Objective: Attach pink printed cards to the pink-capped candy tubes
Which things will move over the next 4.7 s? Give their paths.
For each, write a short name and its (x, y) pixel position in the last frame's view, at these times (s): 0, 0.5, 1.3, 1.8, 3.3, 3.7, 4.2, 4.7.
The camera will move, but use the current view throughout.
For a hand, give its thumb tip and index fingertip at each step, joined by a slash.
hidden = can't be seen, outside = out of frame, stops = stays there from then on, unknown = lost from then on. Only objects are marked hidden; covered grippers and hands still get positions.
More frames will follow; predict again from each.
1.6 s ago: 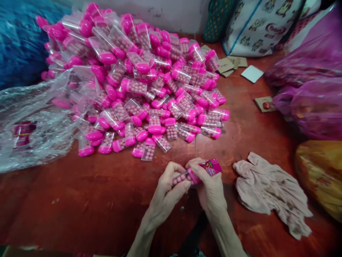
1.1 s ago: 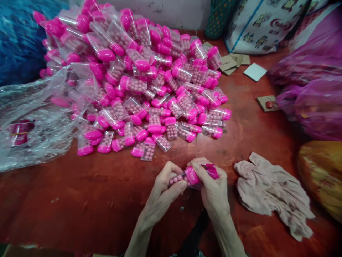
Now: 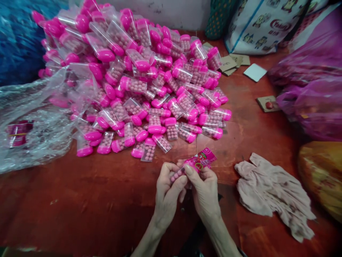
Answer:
pink-capped candy tube: (181, 172) (187, 182) (179, 175) (182, 173) (179, 175) (181, 174) (183, 176) (185, 174)
pink printed card sleeve: (201, 160) (201, 159) (169, 151) (173, 152) (177, 150) (182, 149) (191, 154) (208, 159)
left hand: (184, 174)/(179, 178) (179, 174)/(179, 169) (169, 160)/(174, 165) (177, 163)/(183, 158) (169, 169)/(174, 165) (178, 169)/(182, 164) (181, 170)/(184, 171) (192, 177)/(192, 172)
right hand: (185, 167)/(183, 165) (186, 167)/(183, 178) (176, 176)/(175, 188) (178, 181)/(175, 167) (179, 172)/(175, 182) (184, 173)/(177, 176) (188, 170)/(184, 173) (193, 166)/(192, 167)

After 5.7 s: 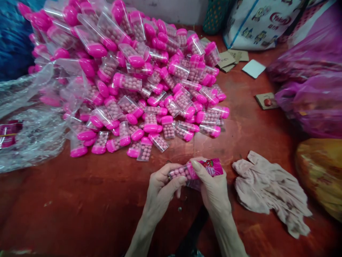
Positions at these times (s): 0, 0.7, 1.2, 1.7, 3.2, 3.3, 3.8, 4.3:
pink printed card sleeve: (209, 168) (205, 166) (186, 163) (182, 157) (177, 151) (176, 151) stops
left hand: (185, 177)/(185, 172) (181, 172)/(182, 174) (180, 170)/(185, 177) (182, 175)/(186, 182) (179, 170)/(186, 177) (178, 169)/(184, 178) (175, 167)/(180, 176) (175, 166)/(182, 175)
right hand: (194, 163)/(193, 163) (197, 175)/(190, 158) (188, 167)/(185, 165) (192, 164)/(186, 167) (189, 165)/(184, 160) (190, 168)/(183, 160) (186, 170)/(179, 162) (187, 168)/(180, 168)

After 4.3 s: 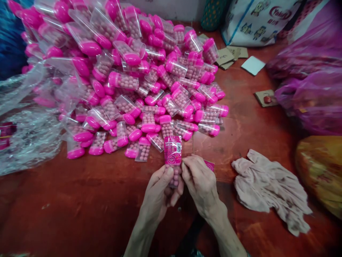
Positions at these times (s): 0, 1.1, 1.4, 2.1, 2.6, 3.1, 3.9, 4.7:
pink-capped candy tube: (175, 175) (172, 177) (169, 175) (171, 176) (170, 176) (169, 175) (185, 165) (180, 176)
pink printed card sleeve: (173, 151) (171, 152) (168, 150) (172, 151) (169, 150) (167, 153) (198, 143) (181, 149)
left hand: (173, 167)/(180, 175) (171, 167)/(175, 177) (167, 167)/(174, 175) (171, 167)/(178, 175) (169, 167)/(175, 177) (173, 175)/(176, 175) (185, 183)/(179, 160) (168, 171)/(176, 165)
right hand: (186, 168)/(179, 168) (180, 172)/(175, 179) (181, 170)/(174, 173) (182, 167)/(179, 178) (182, 168)/(176, 174) (176, 166)/(169, 164) (190, 162)/(185, 155) (185, 166)/(177, 163)

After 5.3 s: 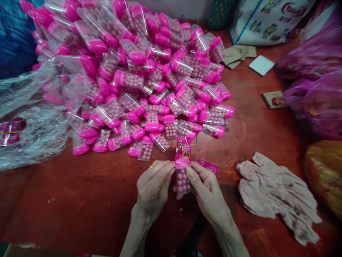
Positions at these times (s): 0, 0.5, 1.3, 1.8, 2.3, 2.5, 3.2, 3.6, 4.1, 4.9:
pink-capped candy tube: (182, 177) (182, 180) (180, 178) (177, 177) (174, 180) (178, 178) (186, 172) (186, 173) (192, 171) (184, 170)
pink printed card sleeve: (183, 151) (181, 154) (181, 153) (178, 156) (183, 156) (178, 154) (189, 147) (189, 147) (189, 148) (185, 147)
left hand: (170, 172)/(178, 168) (170, 174)/(176, 170) (171, 170)/(176, 167) (170, 169)/(173, 172) (168, 165)/(170, 170) (166, 163)/(168, 161) (179, 166)/(186, 167) (180, 164)/(182, 171) (183, 165)/(187, 164) (177, 163)/(183, 165)
right hand: (186, 169)/(178, 166) (185, 170)/(177, 171) (183, 170)/(175, 168) (179, 173)/(176, 173) (175, 176)/(173, 167) (182, 171)/(174, 168) (192, 164)/(183, 163) (191, 165)/(184, 164) (196, 162)/(188, 176) (189, 165)/(181, 171)

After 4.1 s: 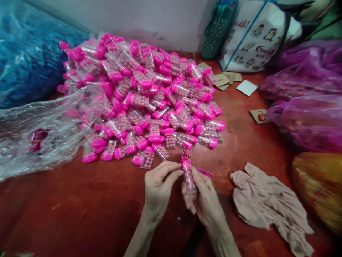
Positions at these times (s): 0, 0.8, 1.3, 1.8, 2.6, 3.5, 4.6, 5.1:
pink-capped candy tube: (189, 177) (182, 177) (181, 176) (187, 177) (186, 176) (189, 175) (188, 176) (187, 177)
pink printed card sleeve: (186, 157) (183, 156) (178, 156) (183, 156) (183, 156) (187, 154) stops
left hand: (181, 171)/(184, 170) (176, 170)/(181, 172) (177, 166)/(180, 170) (177, 169)/(180, 173) (170, 165)/(175, 166) (185, 171)/(192, 165) (178, 168)/(182, 176) (179, 169)/(183, 167)
right hand: (192, 170)/(185, 182) (186, 172)/(180, 178) (181, 177)/(176, 176) (183, 177)/(180, 178) (182, 178)/(180, 184) (190, 174)/(186, 178) (187, 175)/(184, 182) (186, 175)/(183, 182)

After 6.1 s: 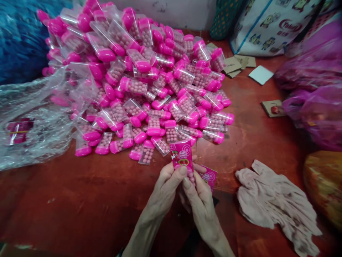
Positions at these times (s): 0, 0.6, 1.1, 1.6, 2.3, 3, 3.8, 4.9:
pink-capped candy tube: (189, 176) (191, 176) (190, 182) (186, 178) (187, 183) (198, 183) (191, 180) (191, 177)
pink printed card sleeve: (182, 156) (191, 156) (208, 164) (205, 171) (211, 172) (222, 178) (217, 177) (215, 170)
left hand: (185, 168)/(195, 162) (189, 171)/(200, 162) (198, 188)/(198, 189) (191, 183)/(196, 173) (203, 190)/(203, 189) (207, 190)/(207, 189) (199, 185)/(203, 179) (200, 185)/(194, 184)

